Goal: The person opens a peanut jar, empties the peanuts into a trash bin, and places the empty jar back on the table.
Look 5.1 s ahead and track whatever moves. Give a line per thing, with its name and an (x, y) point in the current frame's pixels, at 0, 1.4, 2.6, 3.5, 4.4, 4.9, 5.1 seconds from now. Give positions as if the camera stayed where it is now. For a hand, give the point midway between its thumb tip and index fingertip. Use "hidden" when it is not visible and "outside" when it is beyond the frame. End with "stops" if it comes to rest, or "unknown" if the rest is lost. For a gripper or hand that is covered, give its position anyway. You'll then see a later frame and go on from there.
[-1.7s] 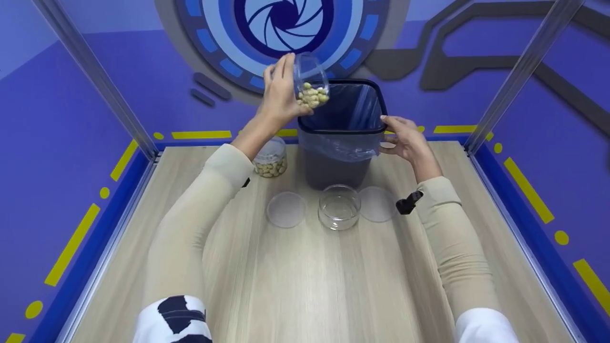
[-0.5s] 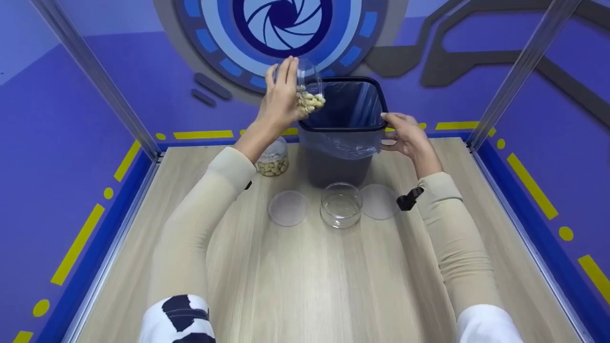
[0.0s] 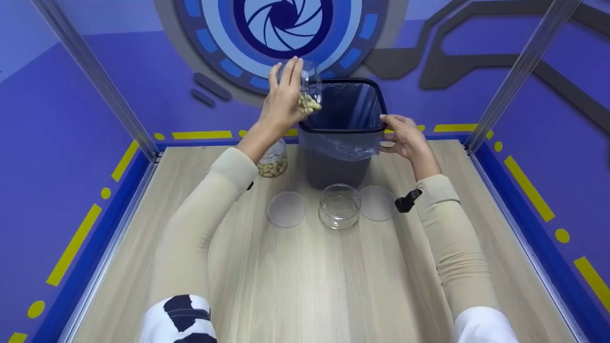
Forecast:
clear plastic peanut jar: (305, 88) (309, 84) (312, 76) (314, 79) (317, 82) stops
left hand: (306, 90) (308, 85) (311, 74) (314, 78) (317, 82) stops

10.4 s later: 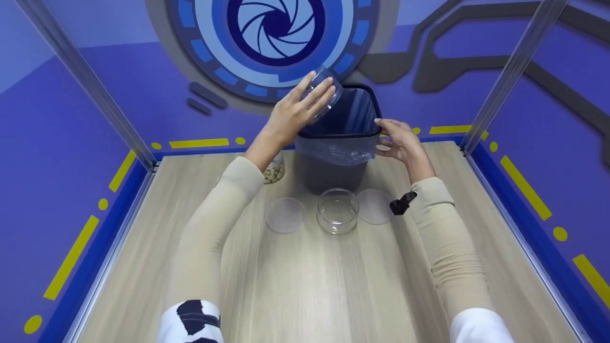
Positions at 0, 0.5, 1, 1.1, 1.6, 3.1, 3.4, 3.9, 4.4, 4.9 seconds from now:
clear plastic peanut jar: (321, 93) (302, 89) (279, 113) (273, 119) (248, 149) (240, 209) (241, 212) (245, 216) stops
left hand: (322, 98) (302, 94) (280, 121) (273, 127) (250, 157) (241, 214) (241, 216) (243, 221) (238, 210) (248, 160)
right hand: (376, 126) (377, 125) (378, 125) (378, 125) (379, 126) (379, 153) (355, 175) (325, 203) (318, 209) (317, 210)

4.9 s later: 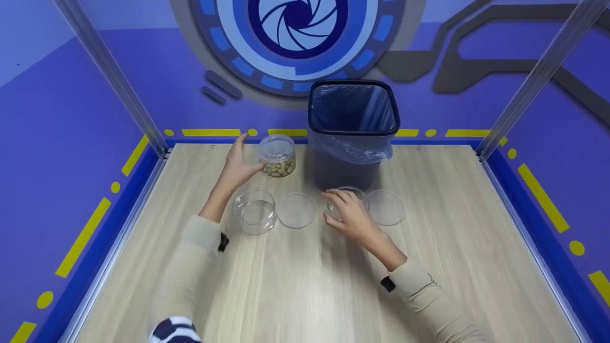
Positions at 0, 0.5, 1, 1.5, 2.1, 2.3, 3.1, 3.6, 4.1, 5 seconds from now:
clear plastic peanut jar: (277, 158) (277, 158) (279, 157) (278, 157) (277, 156) (277, 156) (269, 135) (266, 142) (279, 168) (304, 181)
translucent round jar lid: (276, 147) (276, 147) (279, 144) (276, 145) (276, 144) (276, 144) (270, 125) (269, 133) (291, 166) (328, 182)
left hand: (260, 152) (278, 140) (275, 156) (273, 157) (273, 156) (273, 157) (271, 139) (270, 149) (288, 180) (313, 200)
right hand: (327, 207) (322, 200) (310, 178) (307, 172) (302, 164) (303, 163) (300, 160) (304, 159) (309, 178) (315, 186)

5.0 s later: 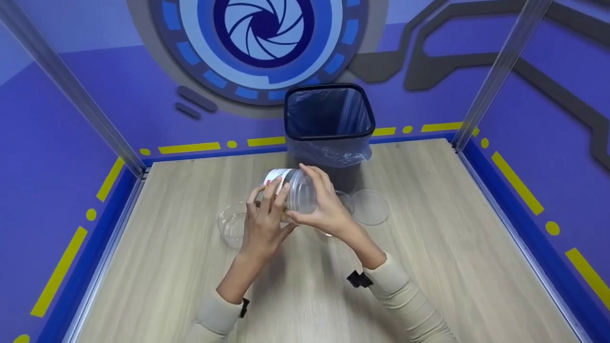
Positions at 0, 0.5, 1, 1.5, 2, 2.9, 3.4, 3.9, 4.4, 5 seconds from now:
clear plastic peanut jar: (284, 191) (283, 193) (284, 199) (283, 196) (284, 204) (279, 205) (279, 207) (252, 195) (234, 194) (233, 189)
translucent round jar lid: (302, 192) (301, 193) (295, 197) (297, 194) (298, 203) (297, 202) (302, 202) (307, 197) (290, 197) (276, 181)
left hand: (297, 208) (295, 204) (292, 204) (291, 203) (293, 210) (291, 212) (285, 213) (250, 204) (234, 202) (233, 198)
right hand: (297, 194) (297, 195) (292, 206) (294, 199) (294, 209) (291, 208) (296, 213) (303, 200) (289, 196) (277, 181)

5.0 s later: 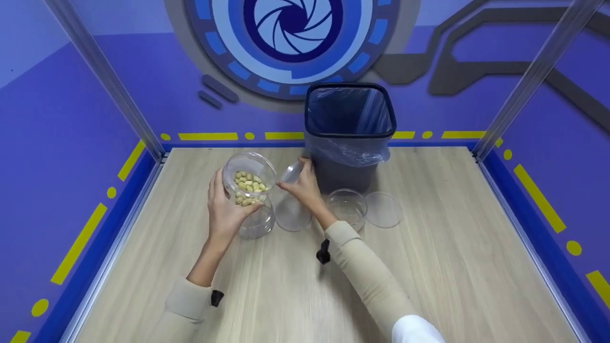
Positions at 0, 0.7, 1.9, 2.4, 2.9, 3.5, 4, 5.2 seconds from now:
clear plastic peanut jar: (249, 179) (242, 155) (248, 159) (262, 155) (283, 138) (300, 118) (301, 113) (312, 86)
left hand: (248, 188) (243, 164) (247, 167) (260, 163) (279, 147) (298, 129) (300, 122) (314, 92)
right hand: (292, 175) (290, 179) (292, 175) (346, 161) (393, 123) stops

